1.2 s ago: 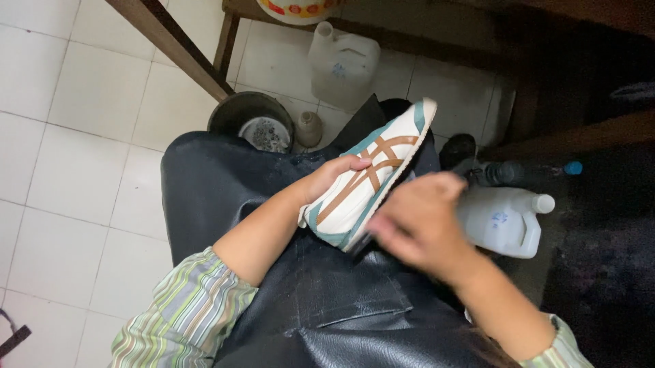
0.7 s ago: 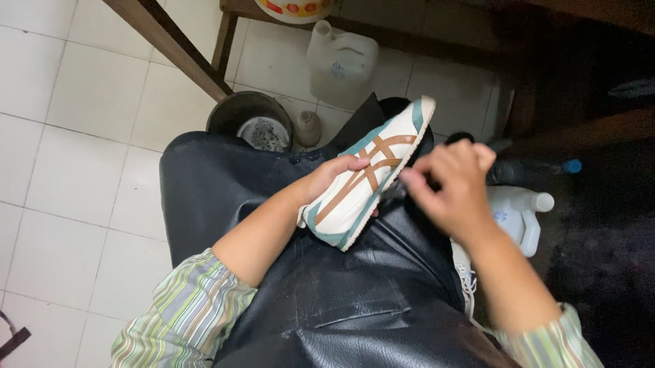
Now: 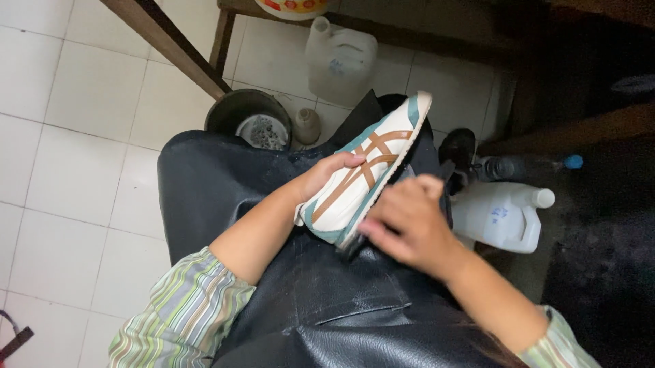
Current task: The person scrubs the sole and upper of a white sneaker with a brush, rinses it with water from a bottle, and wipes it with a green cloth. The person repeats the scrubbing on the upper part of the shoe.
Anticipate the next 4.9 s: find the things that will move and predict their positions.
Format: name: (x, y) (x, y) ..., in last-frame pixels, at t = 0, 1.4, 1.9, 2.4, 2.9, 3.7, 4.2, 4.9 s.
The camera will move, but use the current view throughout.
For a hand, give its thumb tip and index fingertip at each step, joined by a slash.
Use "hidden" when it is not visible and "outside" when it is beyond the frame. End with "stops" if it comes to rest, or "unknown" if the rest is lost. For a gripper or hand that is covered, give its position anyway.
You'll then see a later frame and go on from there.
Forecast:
black scrubbing brush: (368, 233) (395, 207) (379, 225) (375, 227) (411, 188) (395, 203) (375, 230) (402, 196)
right hand: (362, 226)/(372, 224) (380, 198)/(388, 200) (368, 219)/(379, 218) (361, 219)/(376, 222) (399, 180)/(410, 180) (383, 194)/(396, 198) (363, 225)/(373, 225) (389, 184)/(396, 189)

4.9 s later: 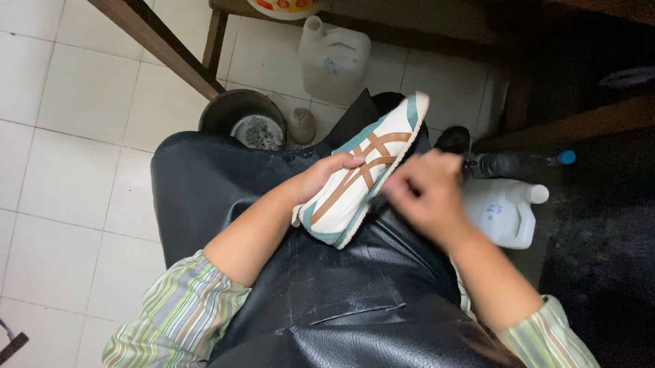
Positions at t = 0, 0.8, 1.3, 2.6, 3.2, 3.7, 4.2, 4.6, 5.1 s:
black scrubbing brush: (397, 194) (375, 226) (385, 213) (396, 185) (402, 182) (375, 222) (393, 200) (406, 176) (430, 178)
left hand: (367, 163)/(375, 178) (366, 162)/(376, 177) (368, 164)/(376, 179) (367, 162)/(376, 179) (364, 166)/(373, 180) (368, 165)/(376, 181) (366, 164)/(374, 178) (368, 154)/(379, 170) (382, 149)/(387, 170)
right hand: (384, 183)/(391, 188) (364, 218)/(376, 220) (370, 200)/(380, 207) (386, 175)/(395, 178) (392, 171)/(401, 175) (358, 212)/(372, 215) (379, 189)/(391, 194) (407, 166)/(412, 148) (432, 170)/(437, 165)

